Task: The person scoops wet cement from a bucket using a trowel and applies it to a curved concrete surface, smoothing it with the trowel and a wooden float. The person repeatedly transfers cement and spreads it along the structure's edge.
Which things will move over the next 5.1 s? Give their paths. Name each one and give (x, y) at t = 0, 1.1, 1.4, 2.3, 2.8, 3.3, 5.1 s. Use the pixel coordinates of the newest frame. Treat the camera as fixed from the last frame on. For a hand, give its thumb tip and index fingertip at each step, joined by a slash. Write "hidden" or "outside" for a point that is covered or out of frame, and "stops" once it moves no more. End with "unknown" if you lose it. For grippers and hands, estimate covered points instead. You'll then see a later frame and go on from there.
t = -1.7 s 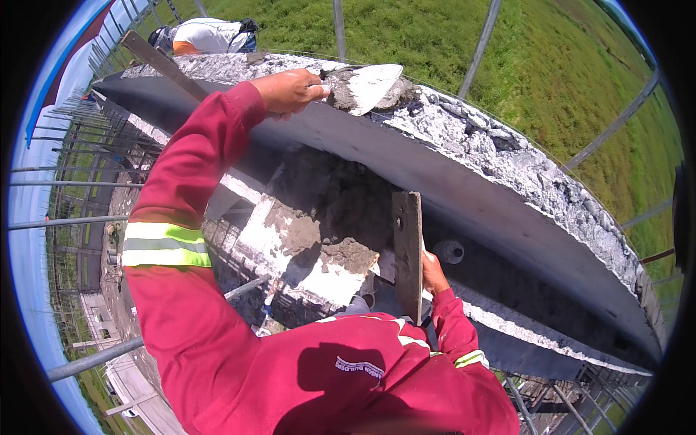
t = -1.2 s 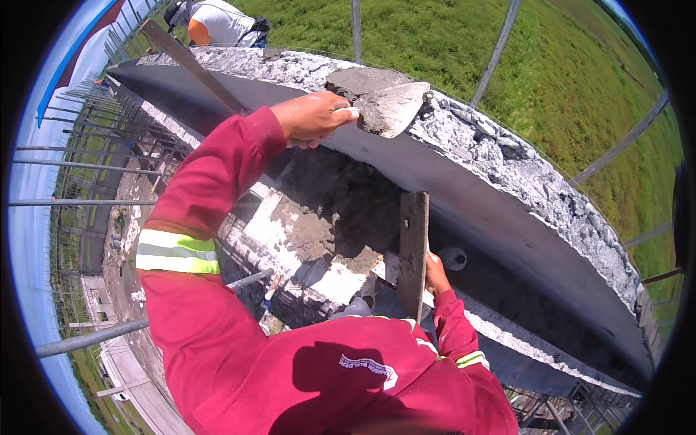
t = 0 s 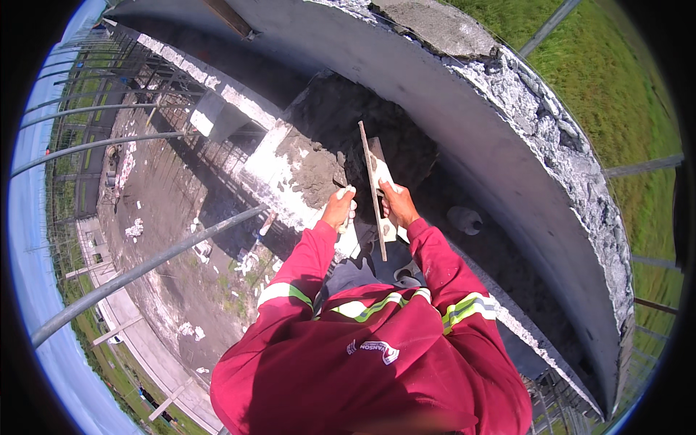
pointed metal trowel: (344, 177) (410, 63) (315, 127) (362, 162) (468, 53) (492, 95) (416, 146)
wooden float: (375, 190) (452, 227) (425, 197) (386, 185) (425, 203) (447, 221) (428, 209)
left hand: (350, 194)/(353, 200) (362, 119)/(360, 101) (313, 151)/(303, 147) (352, 189)/(355, 194) (391, 77)/(385, 89) (427, 138)/(433, 117) (363, 190)/(363, 198)
right hand: (382, 181)/(385, 194) (467, 225)/(452, 221) (437, 194)/(426, 195) (395, 179)/(389, 190) (435, 202)/(417, 203) (458, 216)/(439, 215) (434, 203)/(418, 205)

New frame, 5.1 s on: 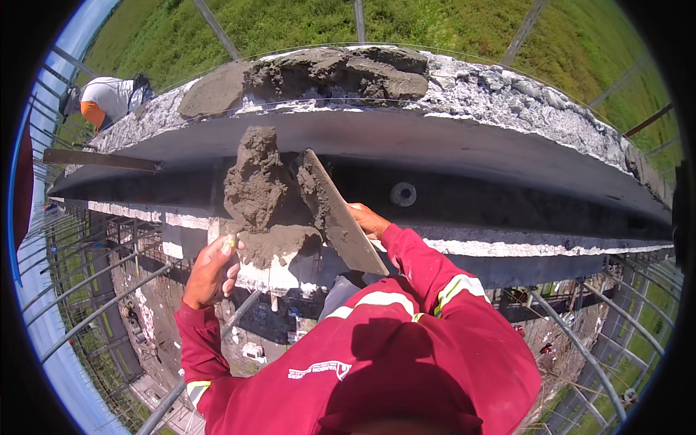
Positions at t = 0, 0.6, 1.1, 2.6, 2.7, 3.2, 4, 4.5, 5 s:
pointed metal trowel: (253, 187) (403, 48) (239, 210) (221, 220) (242, 216) (299, 232) (278, 215) (259, 195) (528, 85)
wooden float: (339, 214) (365, 215) (349, 207) (326, 210) (327, 210) (325, 209) (308, 213) (369, 231) (497, 224)
left hand: (230, 244)/(244, 247) (369, 116)/(360, 84) (247, 227)/(240, 227) (234, 237)/(229, 239) (253, 237)/(247, 238) (305, 244)/(309, 243) (287, 232)/(295, 231) (232, 247)/(252, 249) (484, 114)/(481, 87)
right hand: (338, 206)/(331, 216) (372, 207)/(359, 214) (358, 204)/(351, 209) (331, 198)/(331, 213) (331, 197)/(330, 211) (331, 196)/(332, 211) (309, 203)/(312, 213) (375, 218)/(384, 228) (493, 212)/(492, 204)

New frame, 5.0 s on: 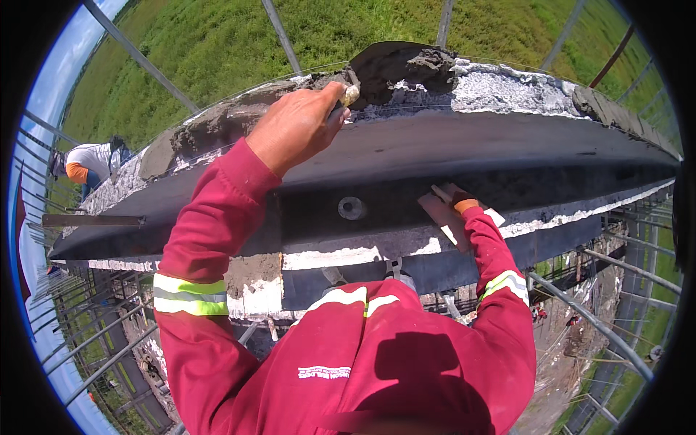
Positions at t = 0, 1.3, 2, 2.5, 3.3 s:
pointed metal trowel: (386, 67) (404, 215) hidden hidden hidden
wooden float: (457, 215) (438, 206) (438, 206) (438, 206) hidden
square mortar board: (250, 261) (250, 261) (248, 257) (249, 276) (239, 257)
left hand: (342, 115)/(338, 91) (406, 232)/(405, 242) (249, 317)/(256, 313) (255, 347)/(261, 342) (248, 322)/(254, 319)
right hand: (449, 204)/(448, 197) (470, 184)/(473, 183) (307, 223)/(305, 215) (293, 215)/(289, 222) (290, 182)/(273, 197)

